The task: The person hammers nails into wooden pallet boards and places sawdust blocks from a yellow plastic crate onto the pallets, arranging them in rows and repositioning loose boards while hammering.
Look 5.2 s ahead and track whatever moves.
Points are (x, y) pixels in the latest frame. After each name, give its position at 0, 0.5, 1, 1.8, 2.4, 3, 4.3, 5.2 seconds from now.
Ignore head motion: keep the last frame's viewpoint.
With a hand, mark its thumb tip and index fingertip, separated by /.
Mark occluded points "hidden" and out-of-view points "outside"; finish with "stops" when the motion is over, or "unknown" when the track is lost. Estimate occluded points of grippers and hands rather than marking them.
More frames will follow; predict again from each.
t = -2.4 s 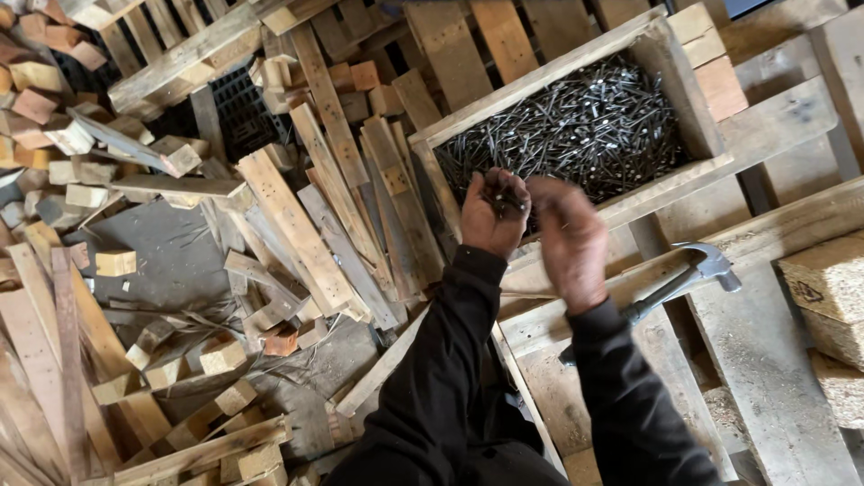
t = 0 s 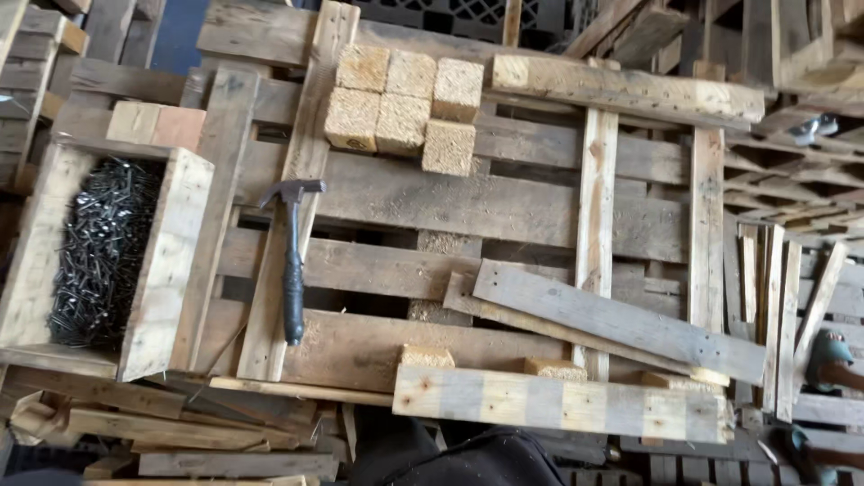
claw hammer with black grip: (293, 257) (293, 257) (293, 257) (313, 238) outside outside outside outside
handful of nails: hidden hidden hidden (305, 262) (556, 419) (667, 425) (673, 411) (669, 402)
right hand: (597, 291)/(585, 277) (656, 346)/(636, 327) (716, 365)/(686, 310) (317, 270)/(320, 272) outside outside outside outside

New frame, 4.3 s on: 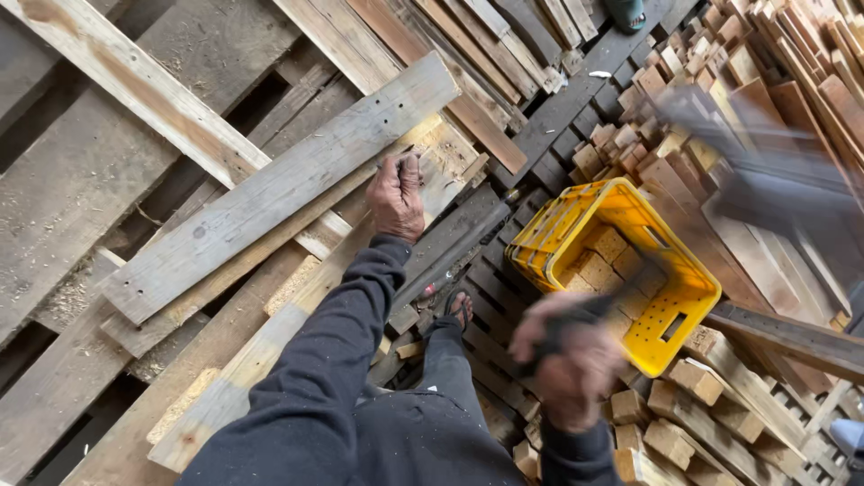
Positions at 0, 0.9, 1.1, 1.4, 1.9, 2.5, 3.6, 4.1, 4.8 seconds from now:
claw hammer with black grip: (648, 263) (613, 235) (771, 322) (508, 244) (490, 257) (481, 263) (456, 251) (461, 252) (556, 228)
handful of nails: (402, 163) (393, 158) (390, 161) (387, 157) (382, 156) (380, 200) (352, 166) (343, 166) (344, 168)
left hand: (413, 157)/(414, 158) (401, 153)/(398, 144) (400, 149)/(400, 149) (397, 148)/(396, 152) (398, 138)/(396, 143) (392, 176)/(394, 186) (354, 149)/(360, 143) (351, 153)/(348, 146) (336, 149)/(336, 138)
right hand: (594, 353)/(557, 311) (588, 285)/(559, 285) (810, 357)/(754, 304) (493, 295)/(489, 303) (483, 298)/(476, 314) (465, 305)/(463, 315) (465, 278)/(470, 282) (474, 267)/(472, 289) (522, 286)/(514, 276)

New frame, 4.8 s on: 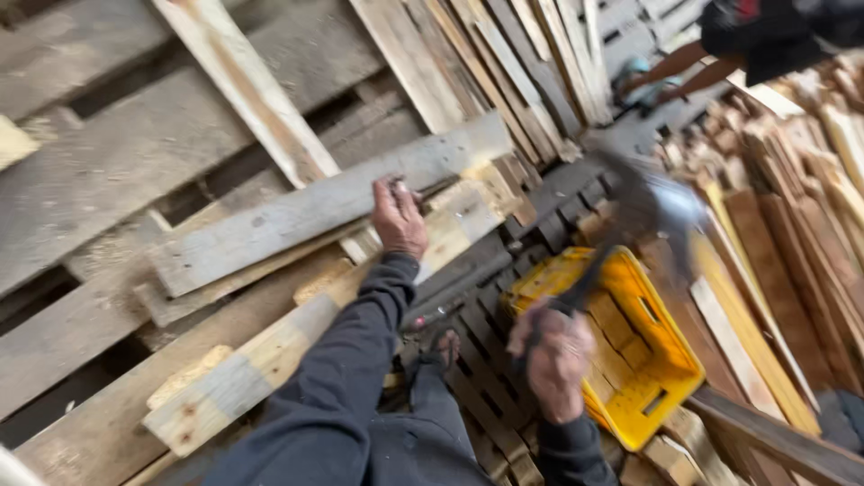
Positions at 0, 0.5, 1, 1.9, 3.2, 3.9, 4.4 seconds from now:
claw hammer with black grip: (594, 277) (496, 292) (453, 389) (357, 412) (367, 391) (412, 335) (408, 343)
handful of nails: (400, 190) (396, 185) hidden hidden hidden (346, 324) (328, 329)
pale plank with grey bands: (331, 311) (331, 311) (361, 286) (365, 277) (375, 277) (361, 290) (361, 290)
left hand: (398, 172)/(399, 164) (409, 163)/(405, 179) (323, 340)/(281, 289) (352, 325)/(298, 268) (347, 303)/(306, 274) (342, 292)/(353, 288) (344, 300)/(337, 310)
right hand: (546, 326)/(535, 318) (485, 323)/(482, 332) (440, 434)/(433, 448) (387, 446)/(400, 423) (403, 430)/(413, 400) (401, 382)/(399, 374) (388, 380)/(390, 390)

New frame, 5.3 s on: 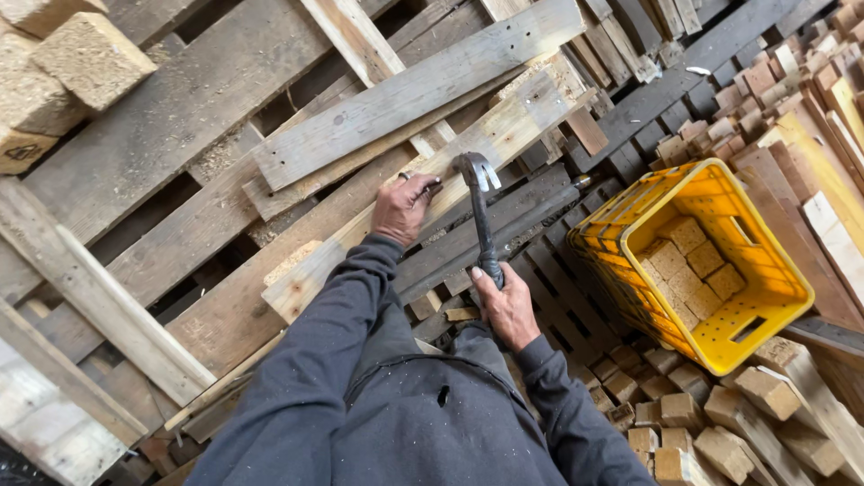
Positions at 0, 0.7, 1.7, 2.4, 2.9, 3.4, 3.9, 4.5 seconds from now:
claw hammer with black grip: (483, 232) (680, 297) (800, 304) (476, 245) (478, 234) (468, 248) stops
handful of nails: (421, 192) (423, 189) (398, 169) (389, 168) (393, 194) (390, 209) (377, 209) (374, 194)
left hand: (439, 182)/(441, 173) (430, 191)/(432, 172) (405, 165)/(406, 162) (391, 159)/(395, 155) (393, 169)/(401, 173) (394, 192)/(406, 186) (388, 190)/(390, 192) (395, 196)/(388, 180)
right hand: (474, 272)/(479, 284) (554, 353)/(533, 320) (754, 354)/(665, 293) (476, 277)/(486, 292) (477, 271)/(476, 282) (467, 284)/(469, 298) (462, 291)/(465, 308) (468, 288)/(472, 304)

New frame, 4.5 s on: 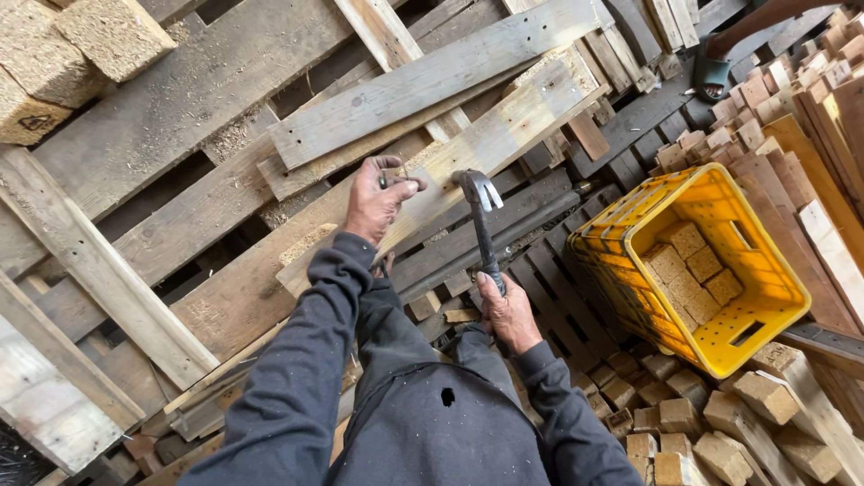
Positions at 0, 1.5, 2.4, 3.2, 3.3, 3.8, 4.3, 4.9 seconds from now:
claw hammer with black grip: (483, 240) (577, 173) (487, 219) (365, 91) (362, 98) (359, 91) stops
handful of nails: (390, 178) (370, 145) (354, 139) (280, 298) (293, 300) hidden hidden hidden
pale plank with grey bands: (448, 171) (448, 171) (448, 171) (448, 171) (445, 171) (440, 163) (422, 166) (422, 169)
pressed sawdust block: (306, 244) (306, 244) (306, 244) (306, 244) (306, 244) (306, 244) (284, 234) (283, 236)
left hand: (412, 180)/(404, 164) (373, 126)/(372, 126) (350, 128)/(344, 112) (298, 283)/(285, 262) (314, 285)/(300, 269) (303, 265)/(297, 265) (287, 254)/(280, 253) (294, 259)/(277, 255)
right hand: (480, 275)/(483, 292) (569, 223)/(557, 233) (492, 257)/(495, 280) (410, 124)/(424, 105) (390, 116)/(402, 94) (384, 271)/(381, 221) (322, 270)/(300, 227) (325, 270)/(316, 223)

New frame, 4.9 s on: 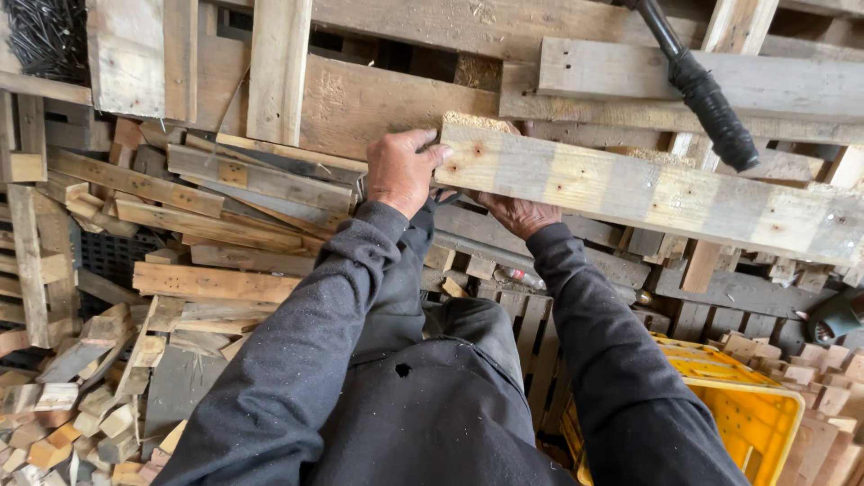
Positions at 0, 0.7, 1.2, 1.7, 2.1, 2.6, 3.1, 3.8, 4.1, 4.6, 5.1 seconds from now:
claw hammer with black grip: (686, 70) (679, 47) (673, 58) (685, 49) (551, 269) (558, 253) (697, 332) (586, 212) outside (643, 293) (552, 232)
handful of nails: hidden (432, 172) (456, 166) (464, 153) (469, 152) (476, 148) (428, 91) (427, 98) (432, 95) (434, 98) (420, 145)
left hand: (450, 150)/(436, 132) (431, 142)/(449, 146) (459, 135)/(460, 150) (492, 148)/(490, 137) (496, 147)/(494, 134) (516, 135)/(514, 122) (441, 63)/(438, 69) (428, 67)/(428, 73) (440, 60)/(444, 71) (431, 74)/(430, 81) (445, 137)/(446, 136)
right hand: (460, 186)/(489, 138) (676, 132)/(720, 83) (675, 108)/(696, 125) (684, 83)/(690, 92) (513, 317)/(521, 321) (525, 298)/(528, 303) (572, 313)/(576, 301) (573, 250)/(559, 268) (717, 326)/(640, 269) (563, 275)/(561, 263) (524, 277)/(528, 282)

